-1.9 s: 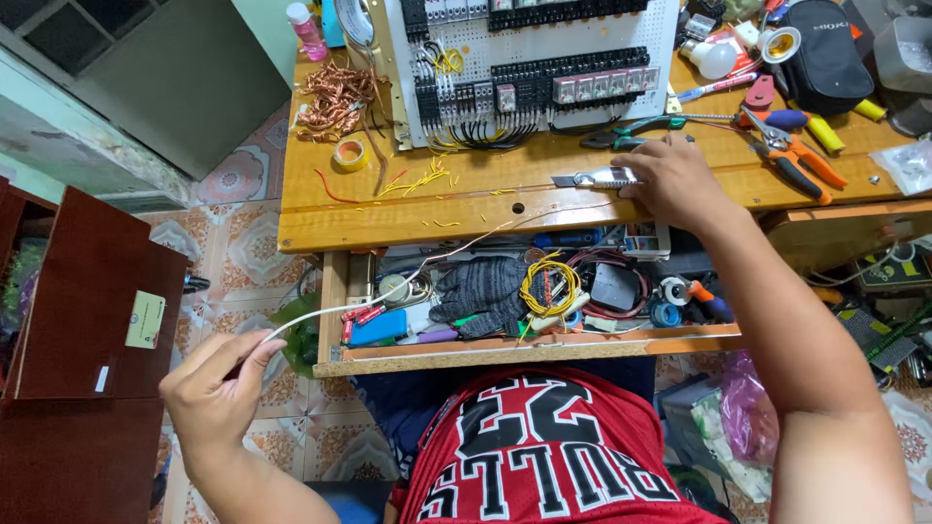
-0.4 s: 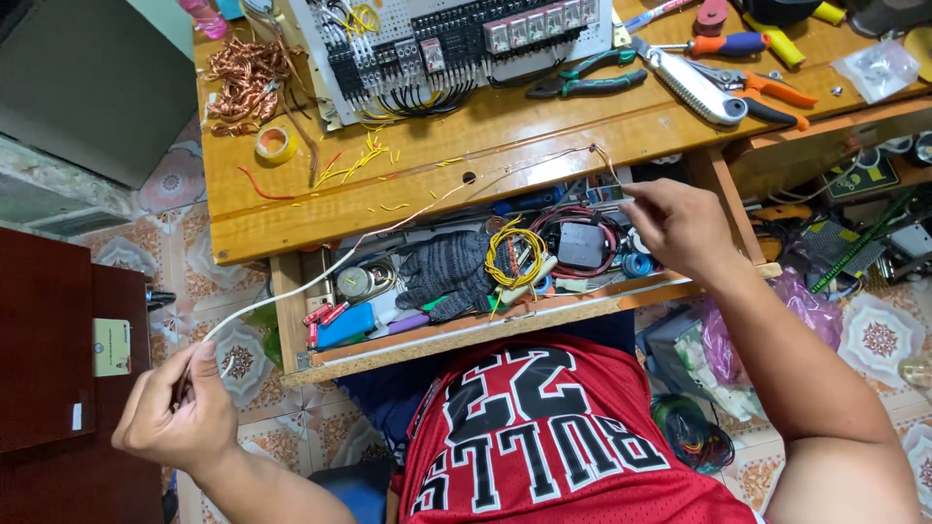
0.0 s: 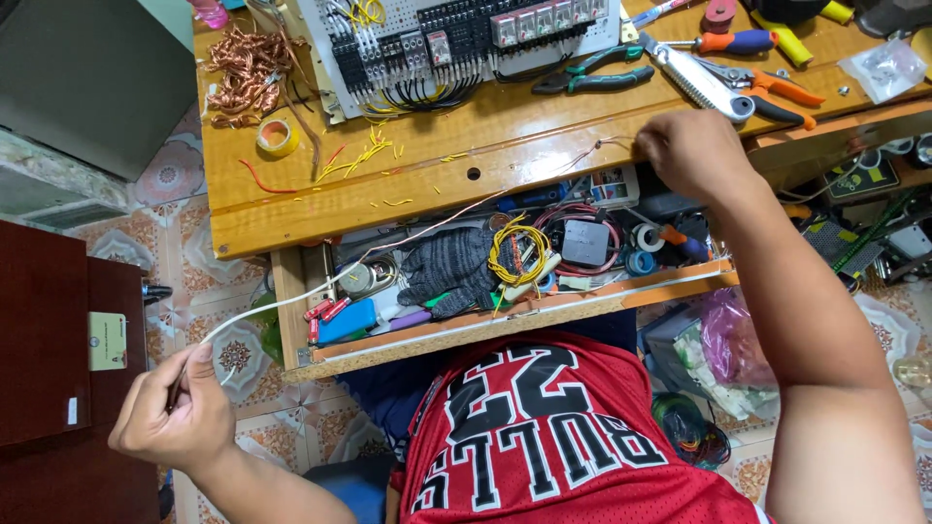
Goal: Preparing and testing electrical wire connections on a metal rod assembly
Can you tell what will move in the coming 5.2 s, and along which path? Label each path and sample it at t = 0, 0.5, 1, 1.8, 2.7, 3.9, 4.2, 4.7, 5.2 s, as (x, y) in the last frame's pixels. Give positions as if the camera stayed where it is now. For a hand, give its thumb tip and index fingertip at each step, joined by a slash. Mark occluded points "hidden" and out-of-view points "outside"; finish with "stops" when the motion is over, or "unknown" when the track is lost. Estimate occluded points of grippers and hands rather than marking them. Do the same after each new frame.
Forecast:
white insulated wire with stripped copper end: (371, 250) (363, 247) (380, 218) (562, 142) (551, 146) (532, 152) (538, 155) (537, 151) (527, 153)
left hand: (202, 337)/(191, 346) (182, 328)/(183, 338) (227, 298)/(220, 303) (437, 141)/(418, 154) (429, 151)/(424, 145) (437, 176)/(434, 175) (446, 192)/(441, 191) (441, 182)/(438, 185) (436, 170)/(432, 170)
right hand: (639, 134)/(639, 149) (621, 161)/(622, 165) (697, 80)/(692, 79) (812, 206)/(812, 201) (622, 177)/(633, 154) (623, 153)/(619, 155) (609, 161)/(614, 157) (574, 124)/(571, 122) (591, 150)/(594, 137)

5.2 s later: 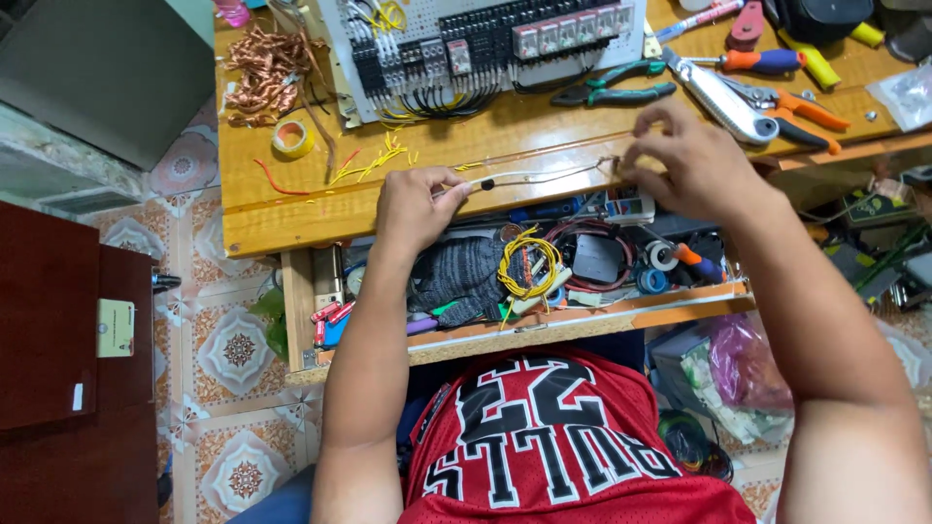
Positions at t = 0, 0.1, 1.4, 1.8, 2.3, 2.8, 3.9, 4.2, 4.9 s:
left hand: (468, 186)/(464, 186) (467, 188)/(462, 187) (463, 196)/(464, 191) (469, 196)/(463, 197) (463, 197)/(464, 192) (463, 198)/(464, 194) (464, 200)/(466, 193) (464, 201)/(465, 194) (453, 214)/(448, 212)
right hand: (626, 175)/(630, 162) (628, 182)/(635, 178) (608, 153)/(610, 147) (614, 142)/(619, 148) (634, 183)/(641, 147) (592, 177)/(596, 173) (645, 194)/(651, 184) (603, 197)/(619, 197) (628, 214)/(634, 186)

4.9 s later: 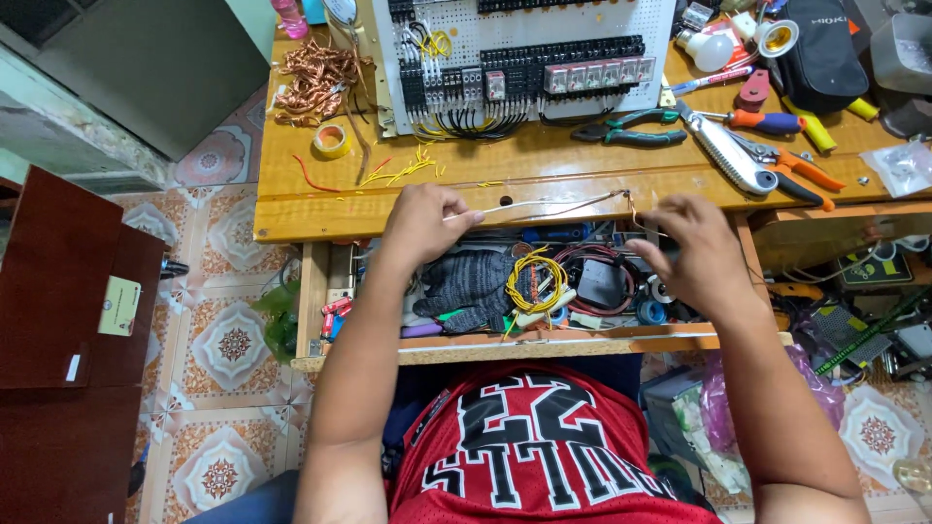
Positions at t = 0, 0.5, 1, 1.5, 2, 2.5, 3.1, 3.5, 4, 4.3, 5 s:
white insulated wire with stripped copper end: (575, 204) (505, 206) (502, 204) (477, 229) (552, 222) (462, 260) (539, 229) (555, 223) (533, 228) (532, 227) (545, 224)
left hand: (475, 222)/(470, 220) (417, 220)/(412, 222) (416, 214)/(401, 215) (414, 248)/(409, 249) (420, 283)/(421, 278) stops
right hand: (638, 240)/(645, 215) (529, 204)/(525, 195) (525, 205)/(523, 200) (495, 246)/(492, 220) (437, 283)/(428, 232) (433, 246)/(423, 197) (415, 250)/(425, 191) (451, 241)/(483, 191) (415, 247)/(423, 189) (430, 280)/(428, 232) (435, 254)/(425, 206)

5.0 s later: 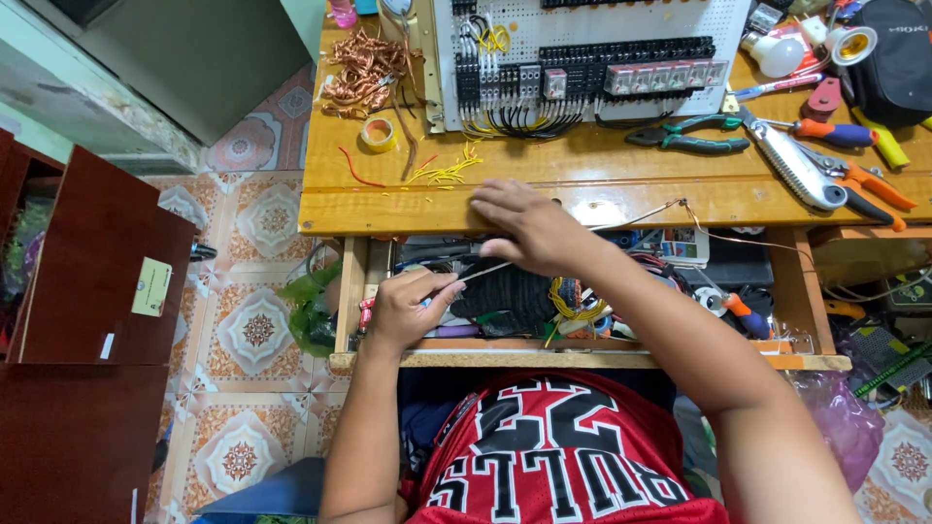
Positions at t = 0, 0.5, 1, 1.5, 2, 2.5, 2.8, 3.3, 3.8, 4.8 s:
white insulated wire with stripped copper end: (597, 229) (556, 243) (544, 250) (535, 252) (535, 252) (520, 258) (517, 252) (518, 257) (523, 258) (563, 239)
bunch of yellow insulation scraps: (449, 170) (449, 170) (449, 170) (443, 173) (440, 175) (418, 180) (416, 181) (416, 183) (404, 180) (368, 187)
small white insulation scrap: hidden hidden hidden hidden (456, 137) (428, 159) (434, 163) (432, 161) hidden hidden
right hand: (479, 253)/(470, 204) (516, 191)/(542, 141) (500, 196)/(527, 147) (458, 185)/(470, 136) (455, 193)/(451, 156) (436, 204)/(433, 163) (428, 184)/(438, 140) (429, 177)/(441, 132) (411, 185)/(414, 149) (361, 251)/(373, 179)

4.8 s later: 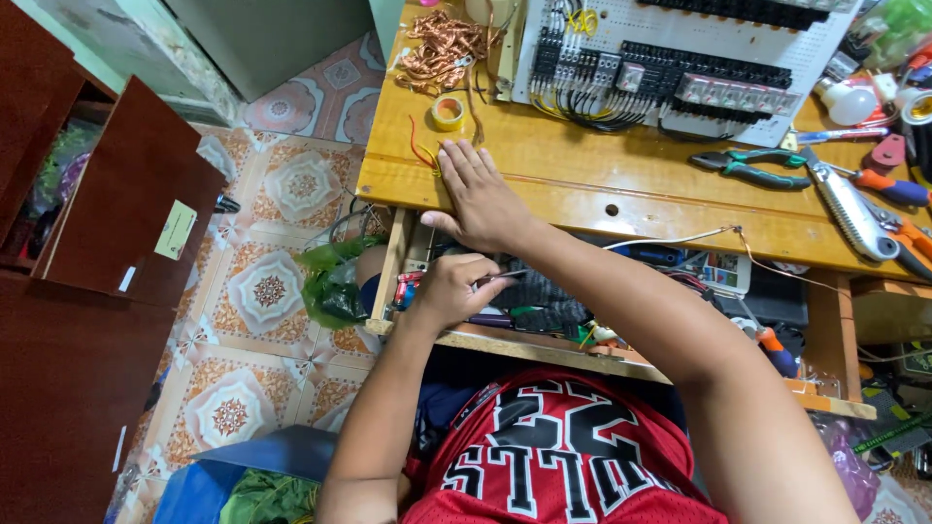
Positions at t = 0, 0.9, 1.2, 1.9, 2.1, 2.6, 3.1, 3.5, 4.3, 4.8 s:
white insulated wire with stripped copper end: (626, 245) (621, 240) (617, 238) (629, 239) (628, 241) (555, 254) (552, 250) (554, 257) (565, 253) (569, 249)
left hand: (509, 279)/(500, 279) (507, 287)/(499, 283) (507, 288)/(503, 279) (498, 282)/(471, 299) (495, 291)/(471, 296) (504, 282)/(496, 276) stops
right hand: (420, 223)/(440, 156) (355, 133)/(358, 104) (341, 107)/(347, 95) (334, 81)/(350, 85) (313, 48)/(329, 62) (337, 62)/(340, 67) (379, 5)/(381, 20) (381, 57)/(383, 66) (405, 73)/(395, 81) (414, 86)/(412, 80)

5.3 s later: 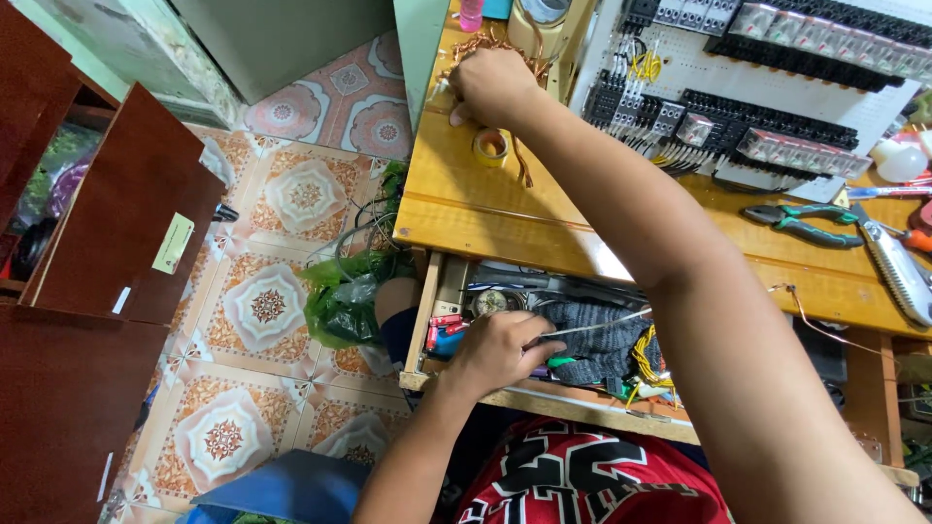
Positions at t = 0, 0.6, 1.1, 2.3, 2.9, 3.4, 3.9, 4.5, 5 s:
white insulated wire with stripped copper end: (619, 320) (608, 322) (633, 315) (646, 314) (641, 315) (610, 320) (680, 291) (680, 267) (675, 265)
white utility knife: (897, 271) (897, 271) (897, 271) (897, 271) (897, 271) (897, 271) (897, 271) (897, 271) outside
left hand: (563, 350)/(543, 339) (562, 350)/(547, 336) (564, 355)/(550, 338) (562, 352)/(550, 336) (560, 354)/(550, 335) (555, 335)/(546, 333) (540, 296)/(544, 289) (532, 232)/(533, 233) (513, 229)/(514, 229)
right hand: (450, 115)/(477, 97) (440, 98)/(450, 97) (491, 65)/(511, 64) (524, 125)/(540, 133) (545, 80)/(540, 73) (381, 71)/(375, 27) (783, 228)/(779, 190) outside (921, 283)/outside

